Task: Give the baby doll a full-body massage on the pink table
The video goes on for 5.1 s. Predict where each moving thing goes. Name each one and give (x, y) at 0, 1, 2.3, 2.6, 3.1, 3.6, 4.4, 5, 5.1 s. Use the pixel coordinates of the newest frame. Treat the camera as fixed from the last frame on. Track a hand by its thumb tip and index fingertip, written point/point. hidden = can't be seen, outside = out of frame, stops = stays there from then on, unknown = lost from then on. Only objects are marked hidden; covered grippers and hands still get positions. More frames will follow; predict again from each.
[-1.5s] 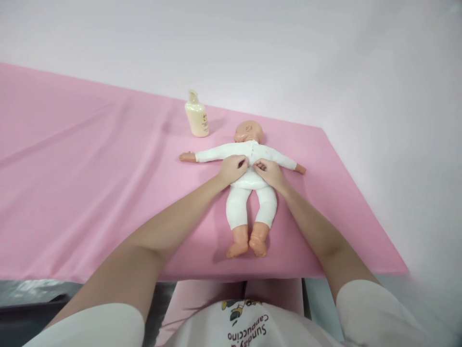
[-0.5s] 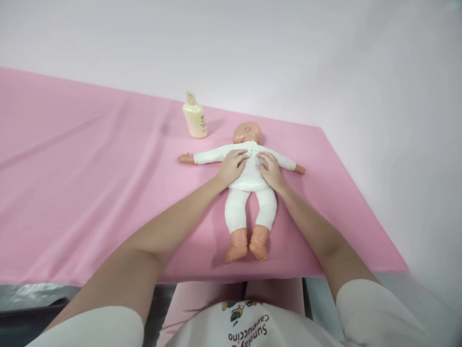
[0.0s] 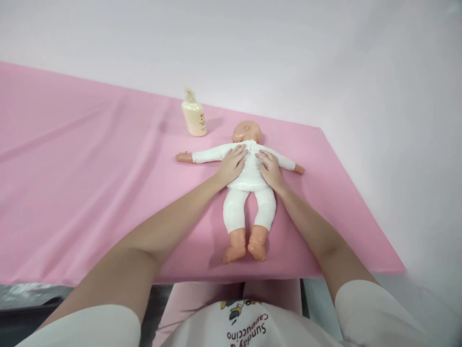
left hand: (243, 160)/(249, 152) (251, 172)/(248, 174) (244, 159)/(247, 160) (242, 160)/(246, 161) (242, 161)/(247, 152) (249, 168)/(246, 169) (249, 166)/(250, 163) (247, 164)/(249, 157) (247, 163)/(248, 156)
right hand: (262, 164)/(254, 155) (259, 172)/(255, 172) (258, 162)/(256, 159) (258, 162)/(257, 166) (257, 164)/(256, 153) (256, 167)/(256, 169) (255, 164)/(251, 161) stops

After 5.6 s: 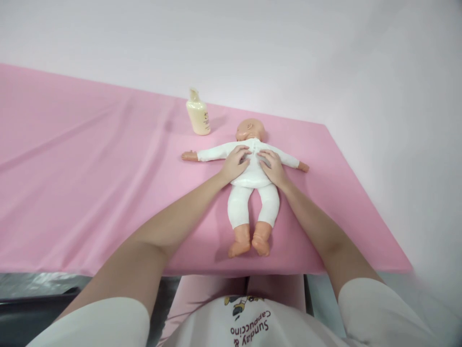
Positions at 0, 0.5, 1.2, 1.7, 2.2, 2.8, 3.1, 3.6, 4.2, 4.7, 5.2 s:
left hand: (248, 160)/(252, 155) (247, 160)/(252, 155) (249, 161)/(251, 161) (253, 169)/(242, 171) (252, 166)/(243, 170) (252, 165)/(245, 169) (251, 164)/(246, 169) (251, 162)/(250, 160) (250, 161)/(253, 158) (250, 160)/(251, 152) (246, 158)/(249, 150)
right hand: (260, 161)/(256, 155) (261, 161)/(257, 151) (261, 162)/(258, 153) (253, 173)/(257, 170) (253, 167)/(259, 170) (255, 164)/(253, 160) (258, 162)/(254, 161) (258, 161)/(255, 157) (258, 161)/(259, 166) (259, 160)/(257, 155) (265, 159)/(264, 158)

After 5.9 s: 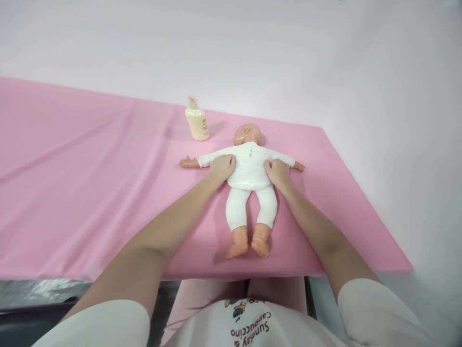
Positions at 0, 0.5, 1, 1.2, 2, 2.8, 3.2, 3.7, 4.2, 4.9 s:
left hand: (233, 157)/(232, 163) (235, 159)/(231, 164) (234, 158)/(230, 163) (233, 159)/(228, 161) (234, 159)/(224, 148) (235, 159)/(225, 147) (235, 158)/(226, 146) (236, 158)/(227, 147) (234, 158)/(227, 148) (231, 155)/(232, 167)
right hand: (268, 161)/(269, 167) (267, 161)/(269, 165) (266, 161)/(268, 166) (266, 160)/(267, 165) (265, 161)/(270, 160) (264, 160)/(265, 167) (265, 160)/(264, 167) (265, 160)/(264, 167) (266, 159)/(264, 164) (269, 159)/(266, 158)

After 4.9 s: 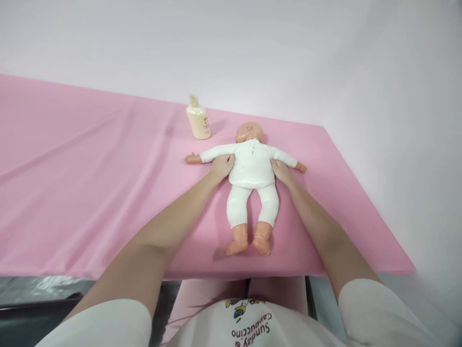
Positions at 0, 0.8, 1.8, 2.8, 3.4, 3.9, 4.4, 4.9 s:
left hand: (233, 154)/(234, 166) (233, 157)/(230, 164) (236, 158)/(230, 164) (243, 161)/(237, 163) stops

